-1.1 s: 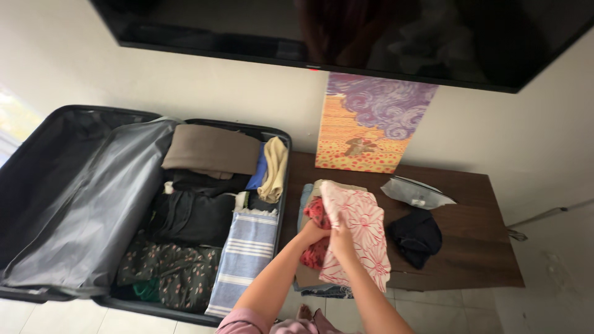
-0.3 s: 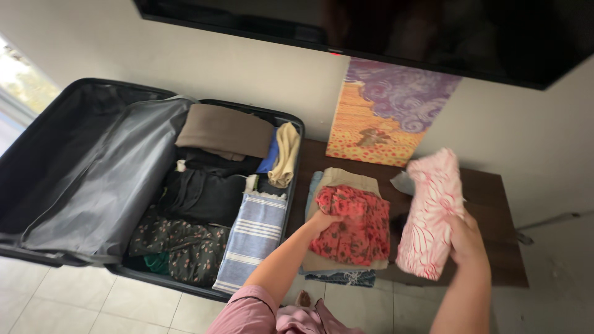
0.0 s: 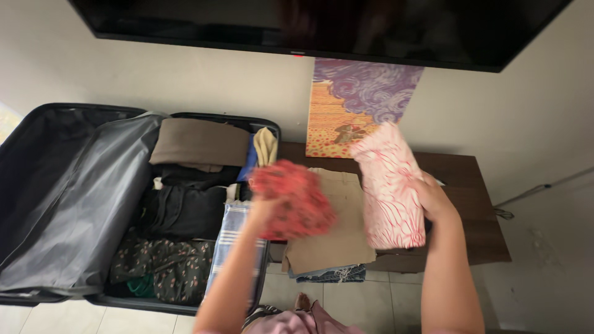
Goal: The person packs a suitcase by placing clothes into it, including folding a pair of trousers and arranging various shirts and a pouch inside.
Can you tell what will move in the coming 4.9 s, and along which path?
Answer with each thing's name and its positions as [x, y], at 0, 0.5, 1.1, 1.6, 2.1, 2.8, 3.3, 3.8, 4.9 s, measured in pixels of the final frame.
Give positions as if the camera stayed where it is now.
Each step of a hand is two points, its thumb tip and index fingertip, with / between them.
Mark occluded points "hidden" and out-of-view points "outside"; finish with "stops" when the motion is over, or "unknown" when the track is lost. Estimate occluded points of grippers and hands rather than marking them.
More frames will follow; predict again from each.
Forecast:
white cloth with red flower outlines: [390, 188] [326, 218] [292, 209] [292, 209] [290, 207] [268, 149] [146, 125] [144, 138] [154, 139]
red floral garment: [292, 201] [224, 192] [333, 221] [334, 222] [335, 219] [322, 175] [205, 135] [205, 141] [207, 142]
left hand: [287, 197]/[281, 188] [219, 192]/[208, 178] [328, 215]/[323, 200] [305, 250]/[279, 237] [309, 219]/[293, 223] [289, 175]/[271, 141] [172, 131]/[150, 101] [171, 128]/[150, 107] [189, 137]/[183, 121]
right hand: [407, 182]/[399, 171] [319, 258]/[305, 238] [347, 237]/[357, 220] [372, 252]/[376, 253] [373, 226]/[364, 228] [338, 185]/[348, 163] [214, 139]/[223, 125] [220, 131]/[233, 114] [189, 138]/[200, 118]

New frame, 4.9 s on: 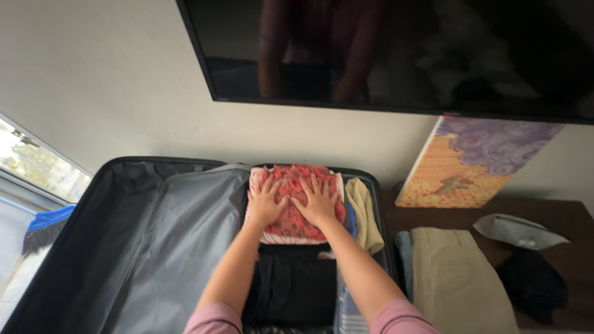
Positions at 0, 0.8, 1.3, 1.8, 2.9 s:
white cloth with red flower outlines: [257, 204] [258, 220] stops
khaki and light denim shorts bundle: [457, 281] [453, 295] [449, 279] [463, 279] [493, 315]
left hand: [288, 198]/[280, 180] [433, 331]/[419, 301] [408, 286]/[410, 290] [421, 299]/[408, 292] outside/[508, 301]
right hand: [292, 201]/[301, 177] outside/[446, 320] [478, 325]/[469, 313] [503, 322]/[486, 309] [511, 288]/[505, 279]

